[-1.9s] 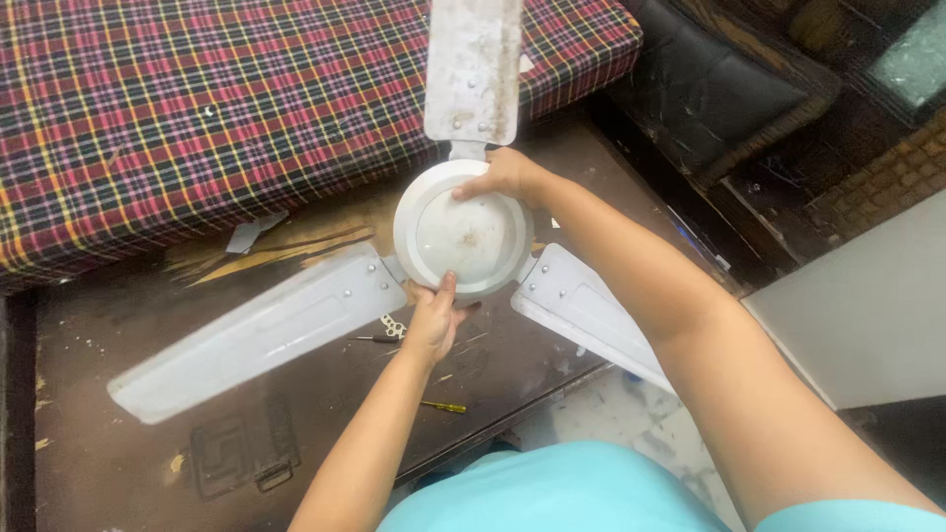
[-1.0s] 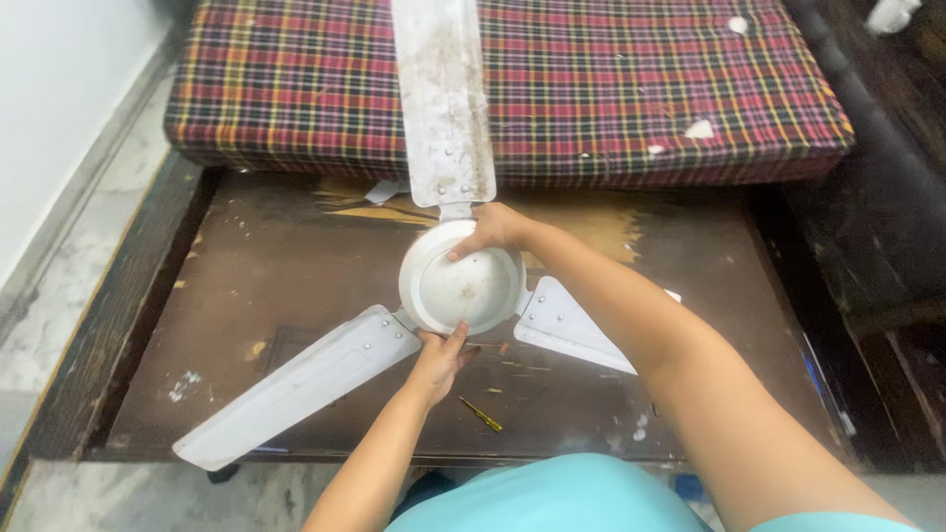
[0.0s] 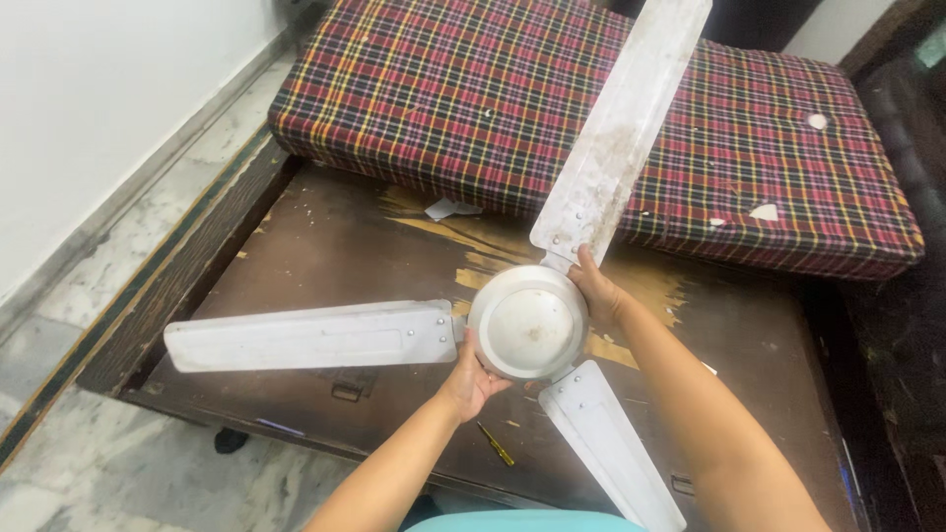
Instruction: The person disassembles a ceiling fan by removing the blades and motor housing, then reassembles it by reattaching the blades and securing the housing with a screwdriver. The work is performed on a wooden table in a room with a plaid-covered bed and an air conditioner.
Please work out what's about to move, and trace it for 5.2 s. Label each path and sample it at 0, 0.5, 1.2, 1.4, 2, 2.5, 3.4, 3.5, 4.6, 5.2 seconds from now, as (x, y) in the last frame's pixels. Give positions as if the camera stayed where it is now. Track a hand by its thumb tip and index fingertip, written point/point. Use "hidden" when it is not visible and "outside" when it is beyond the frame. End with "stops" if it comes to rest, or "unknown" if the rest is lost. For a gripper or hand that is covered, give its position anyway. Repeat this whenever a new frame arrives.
white three-blade ceiling fan: (528, 322) (527, 327) (510, 310) (504, 306) (488, 308) (511, 285) (594, 265) (607, 258) (762, 249) (663, 294)
left hand: (464, 327)/(496, 332) (468, 330)/(503, 334) (472, 317)/(506, 317) (473, 317)/(509, 314) (463, 320)/(487, 321) (491, 288)/(471, 291) (523, 259)/(561, 263) (529, 254)/(570, 256) (624, 227)/(672, 200) (614, 300)/(604, 261)
right hand: (581, 245)/(539, 271) (567, 255)/(539, 280) (487, 244)/(487, 241) (471, 253)/(474, 242) (477, 252)/(481, 257) (558, 233)/(540, 242) (678, 206)/(639, 222) (698, 205)/(656, 221) outside/(922, 204) (736, 351)/(759, 302)

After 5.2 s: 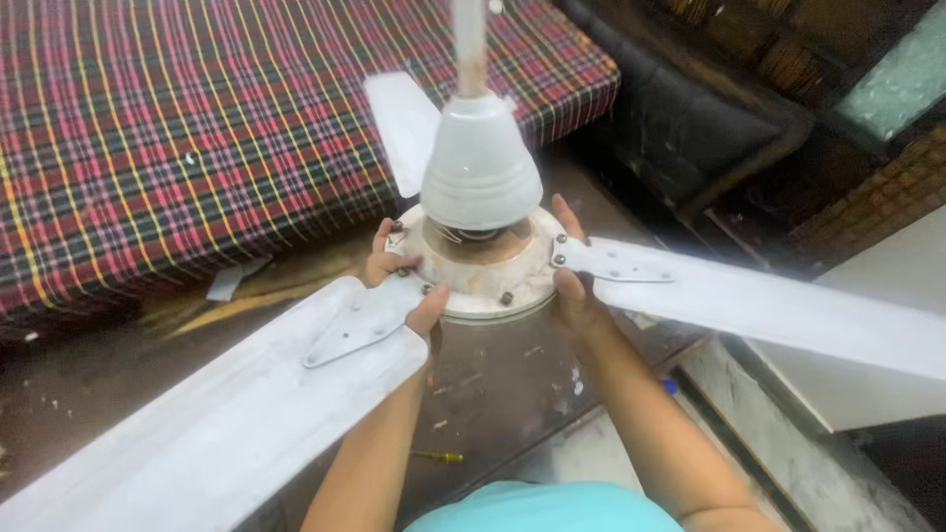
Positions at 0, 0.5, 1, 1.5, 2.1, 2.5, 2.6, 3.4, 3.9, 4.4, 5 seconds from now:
white three-blade ceiling fan: (479, 254) (429, 354) (457, 388) (470, 391) (317, 478) (288, 479) (286, 468) (286, 451) (298, 434) (273, 497) (273, 497)
left hand: (442, 292)/(409, 259) (416, 377)/(372, 349) (454, 418)/(415, 393) (457, 422)/(425, 403) (339, 518)/(273, 517) (317, 529)/outside (315, 528)/outside (303, 480)/(245, 483) (304, 500)/(263, 501) (312, 524)/(292, 513) outside
right hand: (561, 271)/(552, 201) (487, 370)/(482, 291) (507, 398)/(491, 336) (514, 410)/(497, 365) (361, 462)/(353, 404) (334, 470)/(322, 415) (331, 462)/(320, 408) (324, 445)/(324, 402) (337, 422)/(330, 404) (357, 437)/(353, 431) (424, 471)/(423, 465)

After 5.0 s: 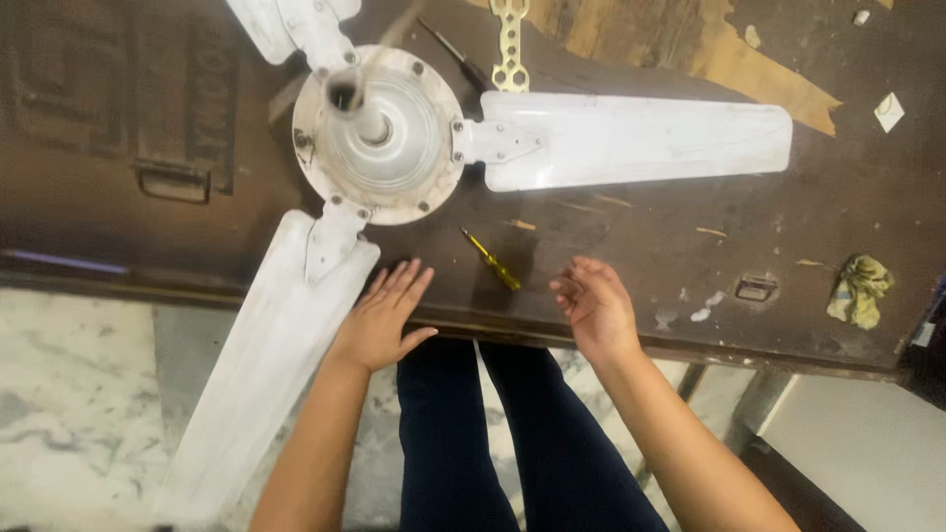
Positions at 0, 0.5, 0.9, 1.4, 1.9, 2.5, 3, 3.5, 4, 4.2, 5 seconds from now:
yellow-handled screwdriver: (495, 263) (487, 251) (493, 254) (511, 182) (503, 183) (491, 175) (493, 174) (495, 175) (482, 174) (479, 170) (479, 166)
left hand: (435, 328)/(428, 267) (451, 281)/(458, 241) (444, 281)/(435, 232) (442, 278)/(436, 234) stops
right hand: (577, 271)/(575, 260) (493, 272)/(509, 242) (499, 276)/(513, 256) (522, 201)/(525, 180) (510, 196)/(514, 177) (501, 194)/(506, 177) (501, 189)/(508, 175) (501, 190)/(509, 174) (493, 190)/(501, 176) (484, 178)/(514, 176) (484, 164)/(510, 163)

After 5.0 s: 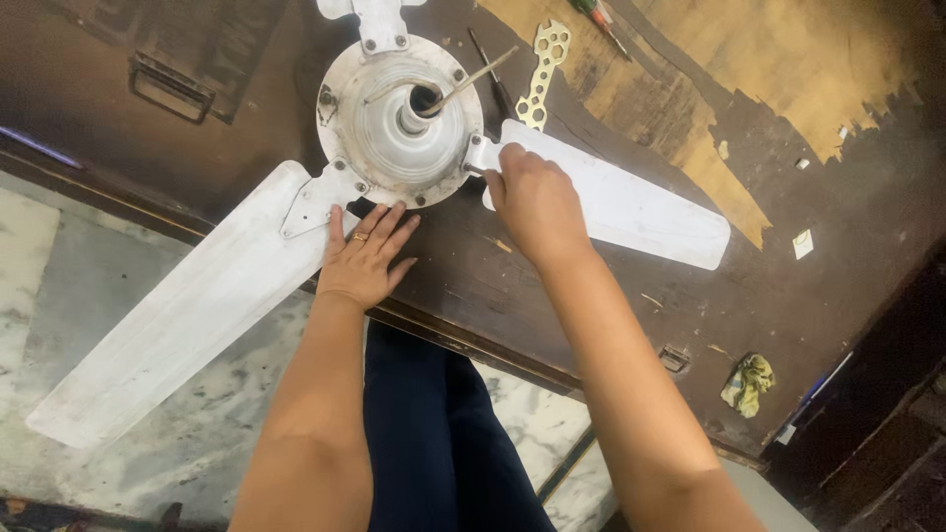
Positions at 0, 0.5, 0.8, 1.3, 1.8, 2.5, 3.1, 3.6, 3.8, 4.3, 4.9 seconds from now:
yellow-handled screwdriver: (482, 173) (476, 170) (476, 170) (484, 171) (481, 170) (493, 170) (479, 164) (509, 154) (524, 134) (519, 143) (501, 134)
right hand: (487, 172)/(512, 177) (502, 183)/(499, 171) (485, 173)/(499, 169) (493, 177)/(512, 166) (500, 193)/(500, 194) (513, 194)/(500, 182) (499, 191)/(489, 177) (527, 167)/(515, 160) (545, 151)/(533, 136) (534, 154)/(530, 141) (519, 133)/(522, 135)

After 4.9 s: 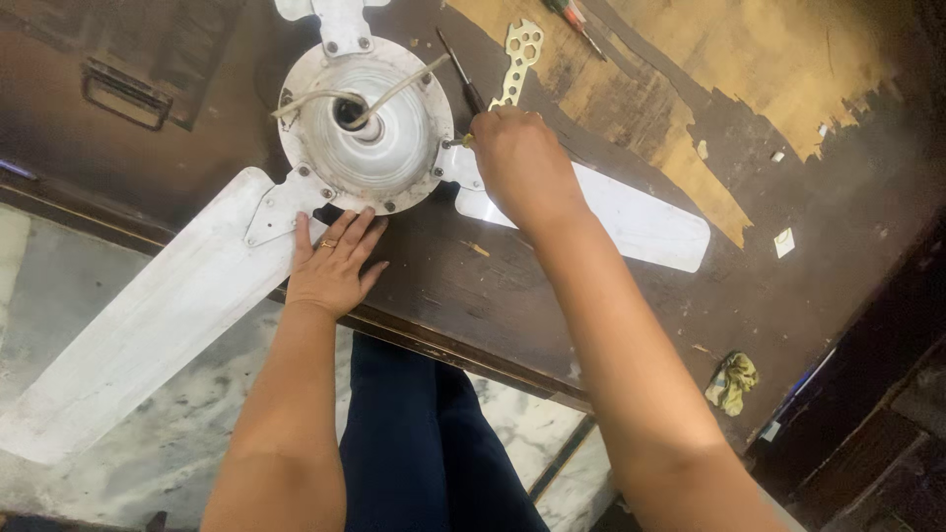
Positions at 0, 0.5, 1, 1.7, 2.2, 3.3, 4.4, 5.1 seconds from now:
yellow-handled screwdriver: (466, 142) (472, 164) (480, 153) (471, 146) (463, 140) (456, 145) (457, 159) (429, 186)
left hand: (384, 266)/(381, 222) (387, 267)/(385, 223) (387, 265)/(386, 221) (387, 261)/(384, 216) (387, 260)/(384, 215) (378, 261)/(375, 215) (386, 272)/(390, 232) (424, 247)/(408, 194)
right hand: (484, 141)/(488, 142) (480, 180)/(484, 166) (487, 143)/(509, 144) (479, 175)/(470, 162) (479, 141)/(487, 136) (474, 155)/(472, 138) (469, 163)/(477, 148) (449, 214)/(442, 202)

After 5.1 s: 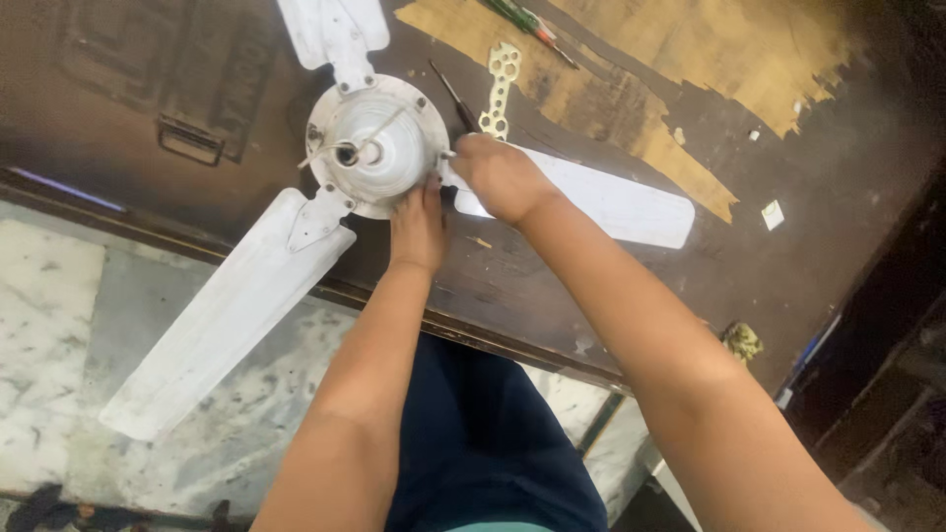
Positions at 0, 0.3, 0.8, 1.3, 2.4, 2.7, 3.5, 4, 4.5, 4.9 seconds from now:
yellow-handled screwdriver: (449, 154) (456, 162) (460, 159) (463, 156) (467, 155) (490, 175) (494, 215) (481, 267) stops
left hand: (447, 221)/(432, 171) (451, 221)/(435, 162) (452, 224)/(442, 162) (448, 223)/(443, 169) (442, 216)/(439, 165) (445, 215)/(439, 162) (441, 216)/(430, 155) (421, 212)/(421, 178) (412, 205)/(420, 177) (412, 205)/(416, 177)
right hand: (468, 179)/(462, 169) (478, 168)/(480, 159) (479, 164)/(471, 156) (481, 165)/(490, 163) (488, 190)/(476, 169) (493, 183)/(504, 179) (496, 225)/(502, 215) (444, 173)/(461, 181) (439, 172)/(443, 157) (449, 178)/(444, 162)

